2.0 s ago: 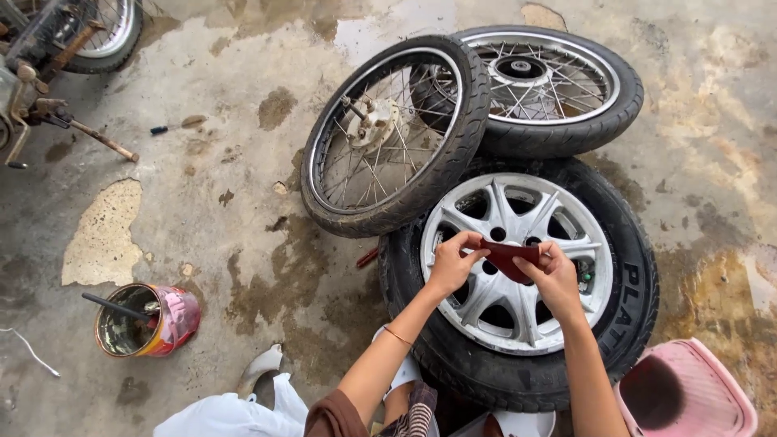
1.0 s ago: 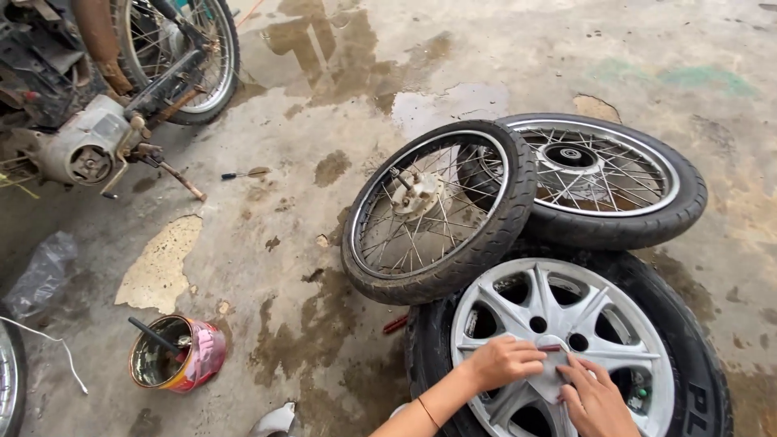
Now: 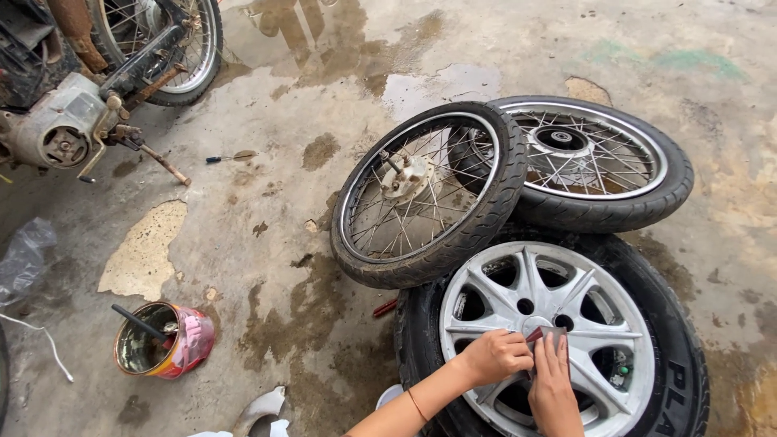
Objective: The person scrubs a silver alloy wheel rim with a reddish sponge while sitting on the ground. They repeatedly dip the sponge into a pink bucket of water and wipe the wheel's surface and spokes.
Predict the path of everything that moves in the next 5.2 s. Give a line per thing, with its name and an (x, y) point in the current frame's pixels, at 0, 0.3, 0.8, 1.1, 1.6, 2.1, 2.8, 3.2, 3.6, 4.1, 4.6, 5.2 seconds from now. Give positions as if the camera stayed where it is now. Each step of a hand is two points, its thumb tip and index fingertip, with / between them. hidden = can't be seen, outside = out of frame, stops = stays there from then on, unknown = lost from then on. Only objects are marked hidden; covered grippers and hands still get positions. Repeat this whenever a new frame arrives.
reddish-brown sanding pad: (546, 340) (544, 340) (546, 342) (548, 345) (542, 344) (548, 340) (549, 333) (533, 331) (535, 333) (545, 350) (553, 362) (558, 361)
left hand: (519, 348)/(519, 363) (518, 349)/(520, 362) (515, 349)/(524, 360) (516, 348)/(524, 360) (518, 350)/(522, 359) (524, 342)/(531, 355) (504, 344)/(517, 337) (490, 338)/(501, 334) (499, 341)/(511, 332) (513, 355)/(519, 343) (525, 350)/(526, 329) (531, 356)/(525, 337)
right hand: (547, 377)/(539, 341) (541, 373)/(539, 339) (549, 373)/(549, 340) (551, 367)/(554, 337) (513, 376)/(545, 337) (547, 367)/(545, 333) (558, 365)/(540, 320) (514, 345)/(533, 320) (511, 345)/(534, 317) (534, 361)/(531, 370) (558, 370)/(556, 351) (560, 373)/(568, 347)

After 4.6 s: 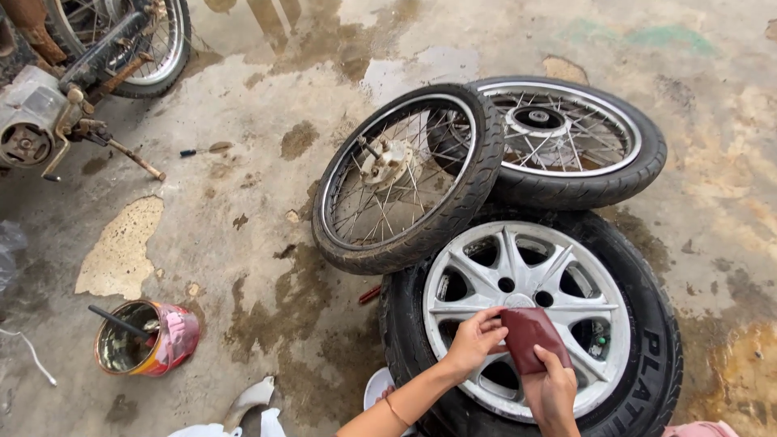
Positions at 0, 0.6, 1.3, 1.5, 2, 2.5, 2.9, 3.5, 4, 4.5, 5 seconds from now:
reddish-brown sanding pad: (533, 339) (538, 337) (535, 338) (542, 336) (541, 314) stops
left hand: (506, 329)/(507, 309) (511, 334)/(505, 316) (510, 340)/(505, 322) (506, 333)/(503, 309) (483, 318)/(484, 299) (489, 341)/(474, 297) stops
right hand: (538, 346)/(536, 328) (539, 349)/(547, 323) (534, 349)/(541, 322) (536, 345)/(543, 321) (508, 313)/(542, 290) (489, 324)/(532, 293) (490, 324)/(533, 293) (490, 323)/(533, 293) (489, 321)/(535, 292) (492, 321)/(536, 293) (503, 320)/(531, 291)

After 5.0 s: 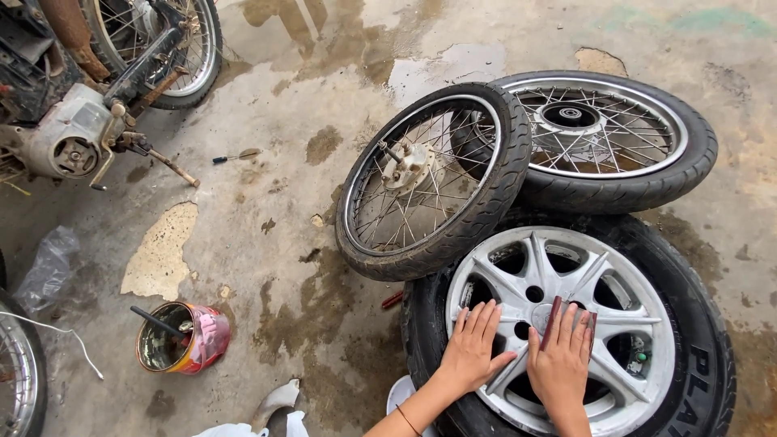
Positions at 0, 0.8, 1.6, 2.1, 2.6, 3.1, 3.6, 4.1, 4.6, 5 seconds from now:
reddish-brown sanding pad: (567, 325) (696, 409) outside (547, 301) (527, 347) (586, 272) outside outside (561, 325) (533, 387)
left hand: (516, 354)/(498, 307) (500, 343)/(495, 307) (499, 341)/(494, 305) (479, 339)/(494, 305) (482, 349)/(497, 306) (476, 344)/(496, 310) (476, 338)/(495, 309) (477, 337)/(495, 308) (471, 341)/(495, 308) (473, 342)/(496, 309)
right hand: (530, 334)/(561, 305) (668, 400)/(660, 411) outside (511, 311)/(537, 281) (483, 361)/(513, 326) (548, 275)/(573, 250) outside/(705, 431) outside (541, 340)/(548, 311) (519, 408)/(518, 377)

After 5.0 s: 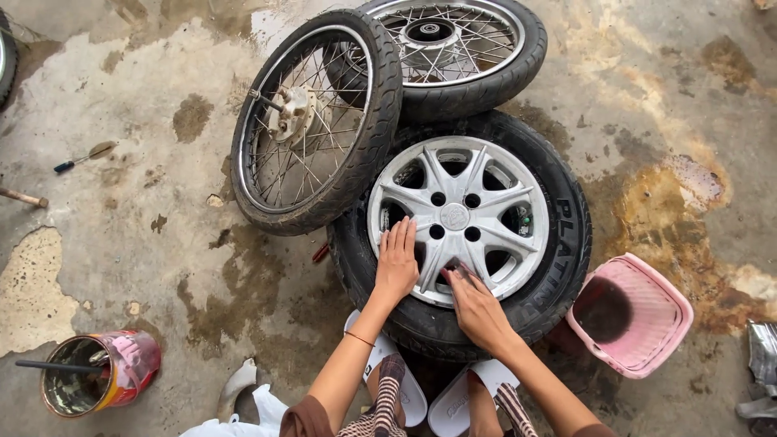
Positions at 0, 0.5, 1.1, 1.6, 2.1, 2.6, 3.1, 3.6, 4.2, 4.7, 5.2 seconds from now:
reddish-brown sanding pad: (459, 272) (458, 232) (422, 219) (425, 224) (459, 219) (414, 210) (395, 182) (436, 173) (451, 195) (456, 190) (470, 163)
left hand: (404, 257)/(415, 221) (404, 257)/(413, 222) (395, 252)/(392, 216) (372, 239)/(364, 223) (365, 237)/(362, 226) (365, 236)/(364, 226) (368, 233)/(366, 225) (371, 231)/(367, 224) stops
right hand: (453, 292)/(446, 268) (439, 255)/(438, 229) (400, 240)/(407, 213) (404, 238)/(413, 216) (434, 228)/(450, 209) (389, 229)/(398, 204) (386, 191)/(384, 175) (426, 185)/(428, 169) (433, 200)/(446, 204) (436, 208)/(439, 185) (433, 167)/(464, 159)

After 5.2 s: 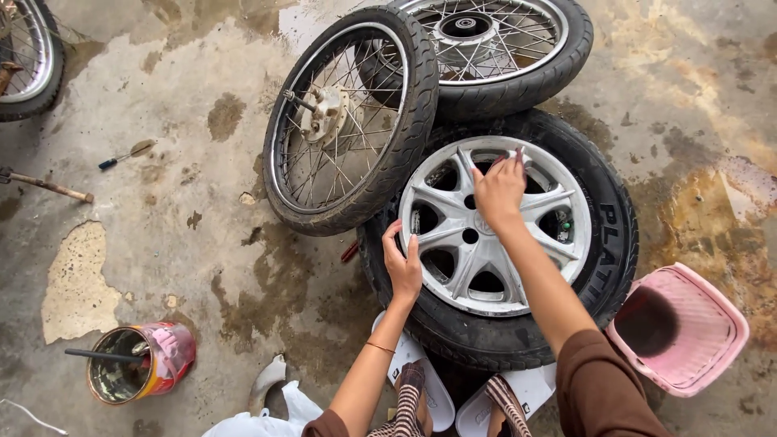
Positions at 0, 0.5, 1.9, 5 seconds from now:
reddish-brown sanding pad: (512, 164) (520, 185) (582, 203) hidden
right hand: (472, 168)/(505, 159) (486, 192)/(517, 171) (564, 205)/(581, 196) (665, 354)/(696, 274)

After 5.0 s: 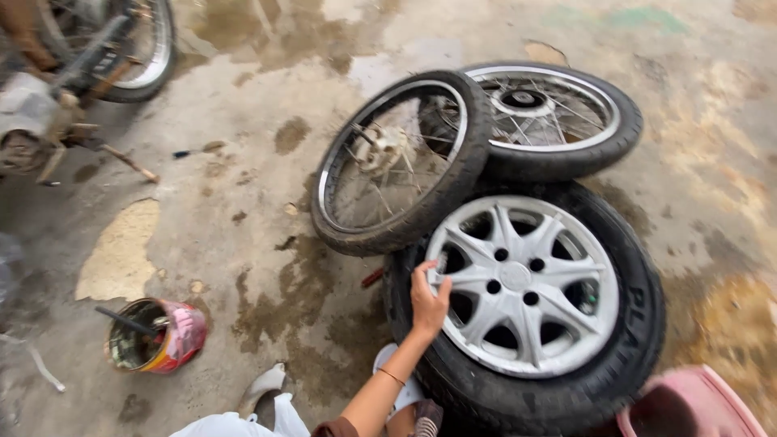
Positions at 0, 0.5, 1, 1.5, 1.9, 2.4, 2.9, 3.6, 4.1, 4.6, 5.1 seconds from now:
reddish-brown sanding pad: hidden (564, 306) (533, 292) (558, 313) (600, 342) (541, 321) (551, 368) (535, 348) (530, 363) (506, 332) (529, 307)
right hand: outside/(718, 381) (553, 314)/(553, 303) (525, 296)/(526, 290) (543, 328)/(545, 311) (589, 358)/(592, 345) (530, 338)/(525, 316) (555, 383)/(550, 376) (533, 373)/(521, 358) (514, 384)/(514, 375) (487, 340)/(494, 321) (526, 316)/(527, 303)

